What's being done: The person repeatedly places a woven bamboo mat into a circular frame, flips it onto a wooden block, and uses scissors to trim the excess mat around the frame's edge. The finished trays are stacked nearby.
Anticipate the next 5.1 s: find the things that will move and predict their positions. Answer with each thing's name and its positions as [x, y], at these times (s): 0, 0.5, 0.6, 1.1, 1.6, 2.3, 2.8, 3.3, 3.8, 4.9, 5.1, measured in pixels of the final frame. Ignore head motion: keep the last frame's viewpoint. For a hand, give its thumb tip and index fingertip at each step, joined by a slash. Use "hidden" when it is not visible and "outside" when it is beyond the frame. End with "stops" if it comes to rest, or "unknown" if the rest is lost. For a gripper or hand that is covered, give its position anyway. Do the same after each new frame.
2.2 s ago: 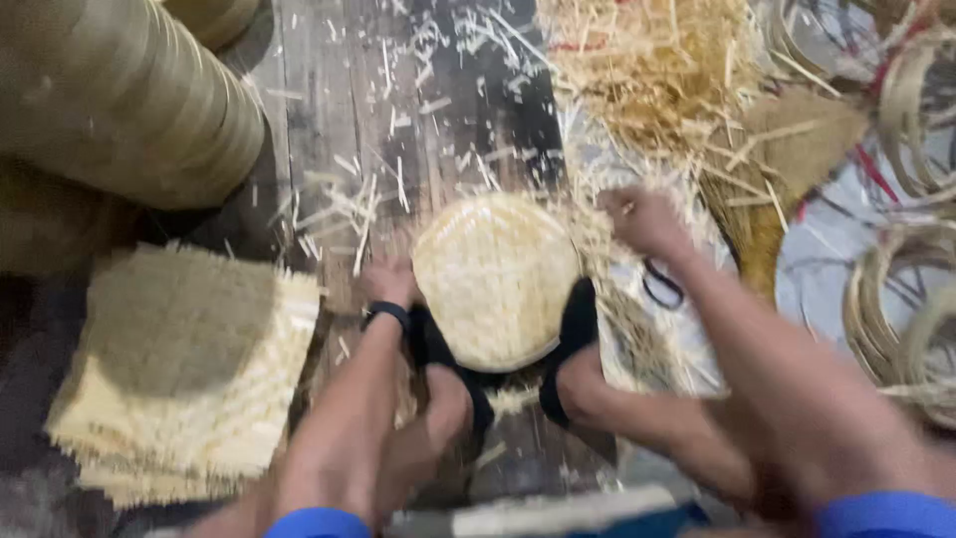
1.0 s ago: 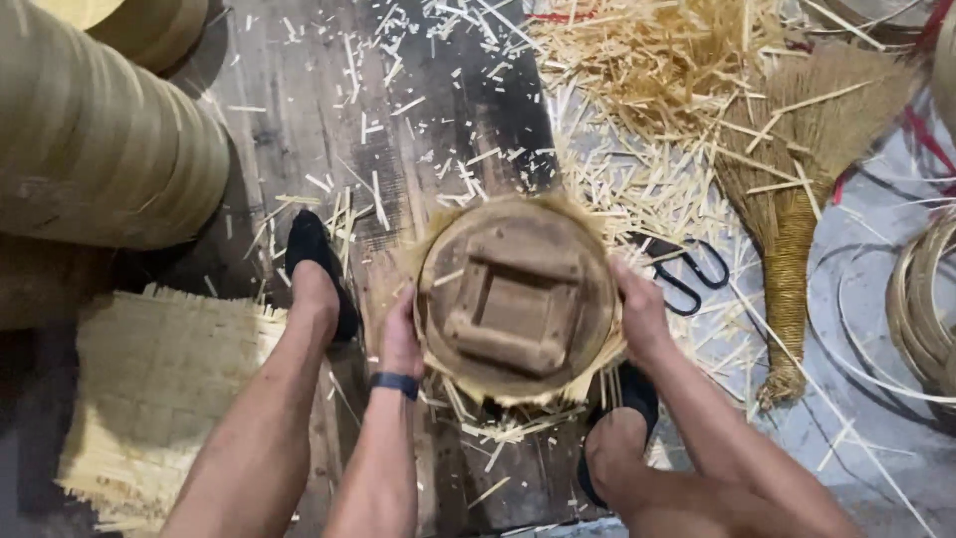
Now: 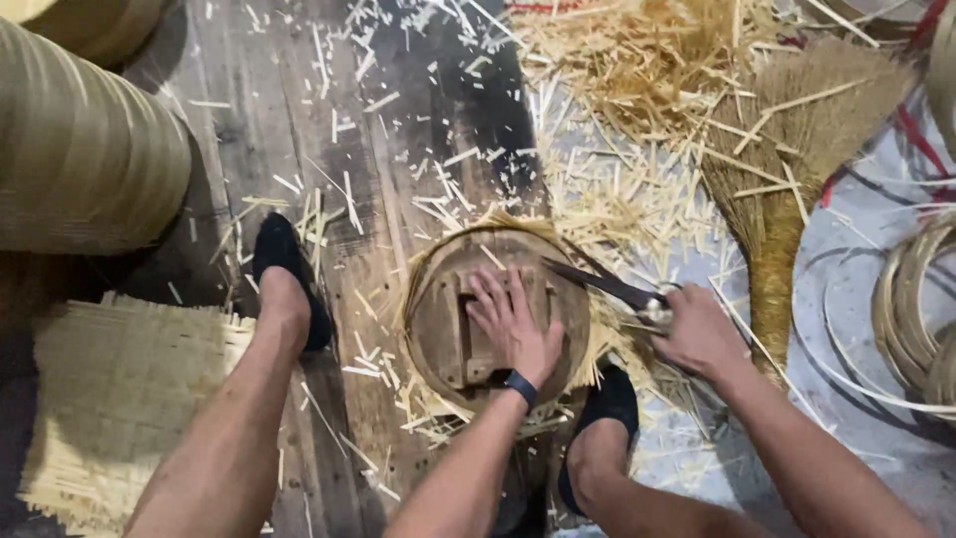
round wooden block: [497, 317] [499, 325] [500, 328] [496, 330] [492, 335] [496, 335] [501, 335] [501, 338] [485, 337] stops
round woven bamboo tray: [497, 317] [499, 325] [500, 328] [496, 330] [492, 335] [496, 335] [501, 335] [501, 338] [486, 337] stops
black scissors: [624, 294] [590, 261] [578, 256] [586, 267] [586, 261] [596, 271] [591, 276] [600, 272] [589, 278] [559, 268] [598, 272]
left hand: [557, 314]/[506, 262] [559, 331]/[513, 270] [558, 335]/[514, 272] [542, 371]/[535, 294] [503, 393]/[544, 325] [545, 376]/[516, 311] [537, 397]/[524, 323] [538, 399]/[526, 324] [558, 332]/[480, 285] [531, 395]/[531, 303] [508, 401]/[537, 324]
right hand: [652, 333]/[668, 304] [611, 295]/[653, 275] [606, 294]/[638, 269] [618, 286]/[647, 273] [642, 280]/[655, 279] [624, 295]/[653, 275] [619, 297]/[643, 272] [629, 293]/[656, 272] [621, 301]/[650, 281] [603, 286]/[630, 271] [632, 304]/[650, 292]

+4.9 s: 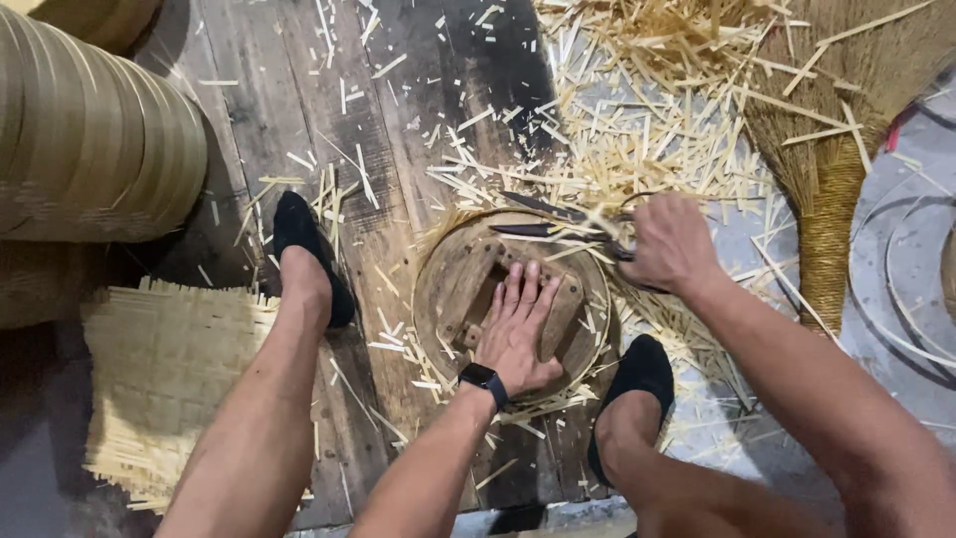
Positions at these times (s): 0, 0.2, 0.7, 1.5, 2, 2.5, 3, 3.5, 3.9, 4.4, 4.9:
round wooden block: [512, 306] [510, 305] [507, 306] [513, 311] [517, 316] [508, 321] [522, 317] [522, 317] [522, 317] [522, 317] [533, 282]
round woven bamboo tray: [512, 306] [510, 305] [507, 306] [513, 311] [518, 317] [508, 321] [528, 310] [524, 319] [522, 323] [515, 316] [535, 282]
black scissors: [586, 232] [627, 235] [619, 234] [584, 234] [617, 241] [615, 247] [692, 205] [687, 236] stops
left hand: [556, 369]/[553, 275] [532, 374]/[560, 296] [575, 326]/[525, 278] [562, 368]/[542, 301] [523, 365]/[549, 332] [527, 362]/[519, 349] [530, 197]/[528, 197] [569, 226]/[551, 230] [529, 200]/[516, 218] [448, 252]/[437, 259] [450, 310]/[449, 312]
right hand: [633, 251]/[663, 233] [666, 270]/[685, 255] [666, 265]/[675, 252] [613, 250]/[652, 224] [661, 269]/[689, 238] [658, 255]/[673, 254] [682, 256]/[725, 254] [615, 292]/[618, 300] [615, 301]/[622, 302] [607, 325]/[614, 322] [632, 293]/[634, 284]

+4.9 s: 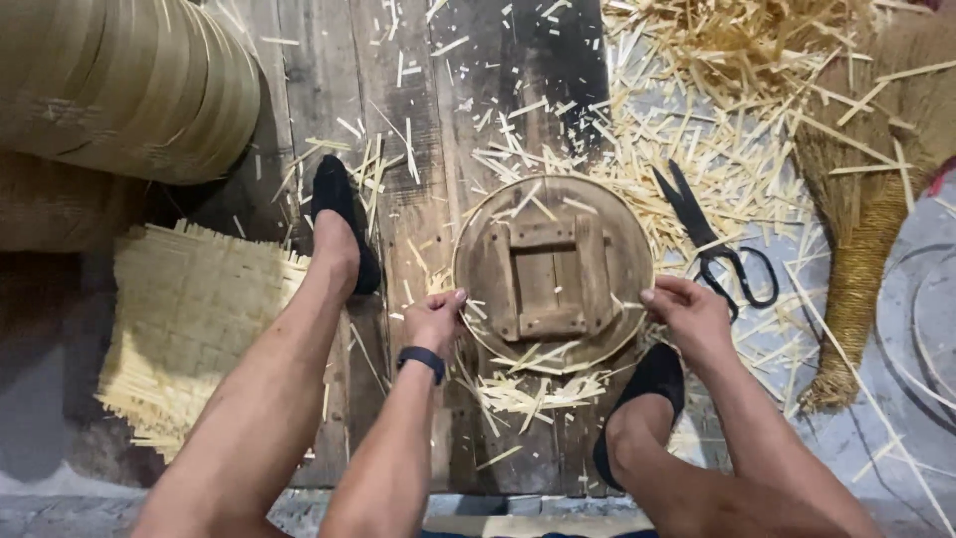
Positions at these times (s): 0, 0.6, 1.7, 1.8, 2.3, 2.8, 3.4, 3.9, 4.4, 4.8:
round wooden block: [553, 275] [547, 265] [563, 308] [566, 313] [550, 301] [534, 290] stops
round woven bamboo tray: [553, 275] [545, 264] [461, 201] [493, 248] [512, 283] [501, 140] [360, 18] stops
square woven bamboo mat: [206, 332] [206, 332] [206, 332] [206, 332] [206, 332] [206, 332] [206, 332] [180, 347] [102, 376] [418, 329]
left hand: [462, 294]/[459, 296] [476, 309]/[459, 303] [333, 169]/[355, 219] [378, 178]/[384, 203] [619, 358]/[604, 313] [490, 260]/[500, 242] [376, 124]/[375, 91] [299, 302]/[289, 285] [163, 381]/[167, 369] [447, 395]/[466, 367]
right hand: [649, 298]/[651, 290] [634, 298]/[649, 292] [659, 302]/[611, 289] [656, 301]/[608, 291] [628, 346]/[622, 357] [651, 353]/[636, 363] [662, 355]/[656, 358] [661, 324]/[643, 342] [608, 350]/[603, 374] [702, 273]/[627, 282]

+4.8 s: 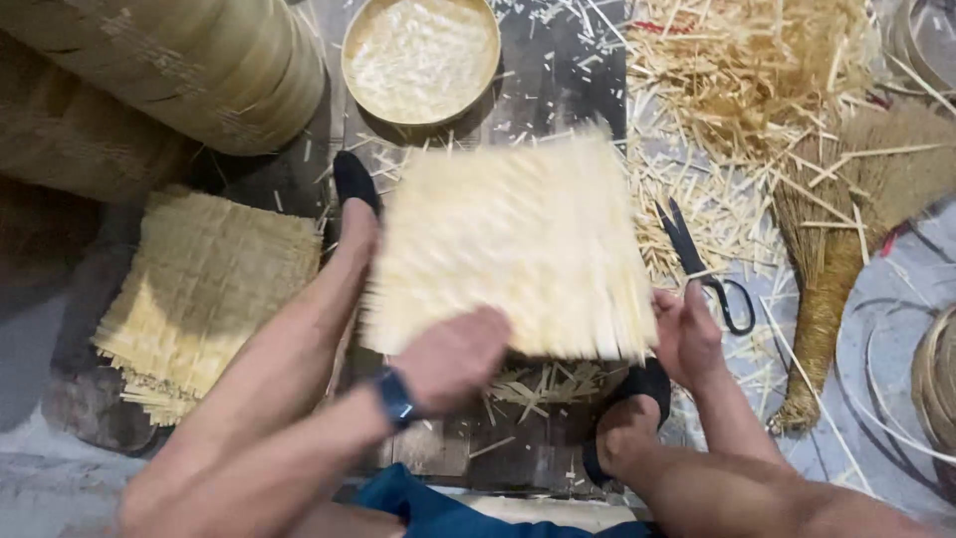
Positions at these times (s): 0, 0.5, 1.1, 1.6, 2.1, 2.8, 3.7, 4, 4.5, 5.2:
square woven bamboo mat: [505, 251] [544, 275] [572, 275] [526, 272] [514, 281] [535, 281] stops
thin bamboo hoop: outside outside outside outside outside [844, 300] [612, 325] [608, 319] [590, 295] [579, 325]
left hand: [485, 348]/[507, 323] [457, 281]/[443, 291] [550, 332]/[553, 332] [452, 283]/[433, 286] [444, 284]/[424, 278] [766, 261]/[783, 222] [485, 238]/[491, 277] [482, 250]/[488, 287] [472, 216]/[482, 242] [475, 237]/[464, 262]
right hand: [694, 281]/[633, 287] [621, 297]/[654, 268] [537, 313]/[537, 271] [581, 316]/[586, 275] [866, 447]/[886, 432] [953, 281]/[925, 236] [716, 210]/[724, 251] [727, 195]/[706, 243] [742, 233]/[738, 283] [709, 237]/[704, 279]

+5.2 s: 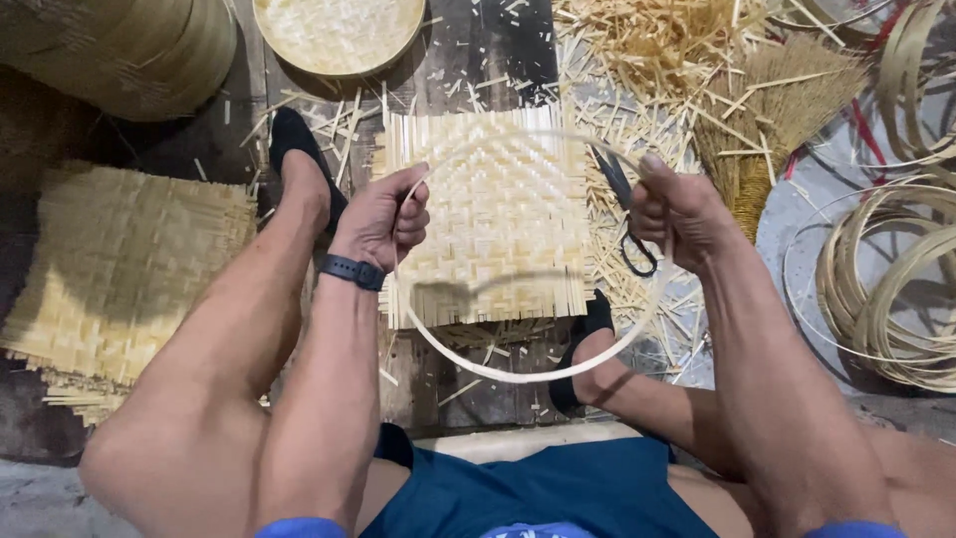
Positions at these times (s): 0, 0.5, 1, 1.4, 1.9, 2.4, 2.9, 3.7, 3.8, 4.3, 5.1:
square woven bamboo mat: [481, 215] [481, 215] [481, 215] [481, 215] [481, 215] [481, 215] [509, 197] [499, 206] [502, 222] [500, 216] [477, 225]
thin bamboo hoop: [532, 254] [488, 218] [488, 228] [487, 225] [489, 223] [486, 222] [505, 212] [498, 217] [501, 231] [498, 222] [477, 228]
left hand: [419, 171]/[410, 199] [385, 216]/[379, 204] [397, 243]/[386, 227] [399, 242]/[391, 233] [403, 237]/[399, 228] [397, 225]/[392, 216] [493, 118]/[491, 114] [494, 121]/[481, 148] [497, 121]/[483, 145] [450, 124]/[429, 157] [319, 200]/[335, 223]
right hand: [650, 157]/[646, 199] [576, 202]/[580, 183] [578, 219]/[587, 211] [573, 213]/[583, 210] [577, 213]/[584, 211] [575, 216]/[584, 210] [471, 276]/[475, 229] [567, 137]/[578, 142] [570, 153]/[568, 181] [570, 154]/[563, 184] [718, 72]/[745, 90]

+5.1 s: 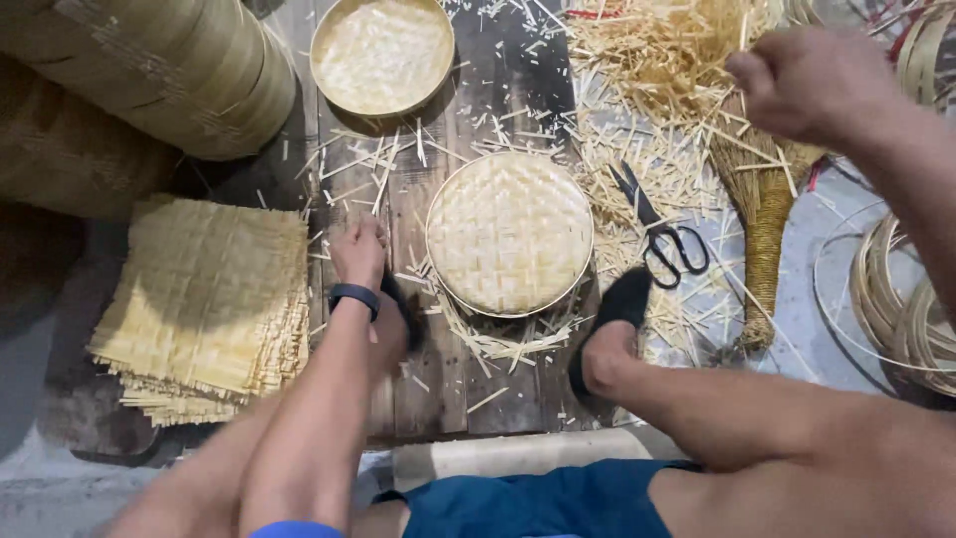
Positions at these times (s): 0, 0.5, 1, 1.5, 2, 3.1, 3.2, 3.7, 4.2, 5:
black scissors: [656, 227] [656, 227] [656, 227] [643, 228] [653, 225] [614, 202] [592, 192] stops
square woven bamboo mat: [509, 233] [499, 246] [516, 229] [522, 221] [518, 216] [516, 215] [520, 215] [513, 219] [502, 227] [510, 219]
thin bamboo hoop: [509, 236] [499, 249] [516, 228] [522, 220] [518, 216] [516, 215] [519, 215] [513, 220] [502, 227] [510, 219]
left hand: [368, 214]/[382, 235] [408, 225]/[435, 224] [404, 195]/[427, 201] [537, 200]/[484, 176] [572, 218]/[534, 167] [565, 238]/[548, 173] [566, 238]/[549, 171] [545, 261]/[555, 192] [503, 277]/[551, 226] [548, 271]/[530, 213]
right hand: [726, 71]/[759, 87] [588, 217]/[563, 225] [614, 205]/[587, 213] [652, 263]/[675, 243] [636, 243]/[663, 254] [626, 225]/[650, 215] [607, 223]/[645, 216] [615, 219]/[630, 207] [620, 214]/[634, 216] [603, 216]/[631, 205]

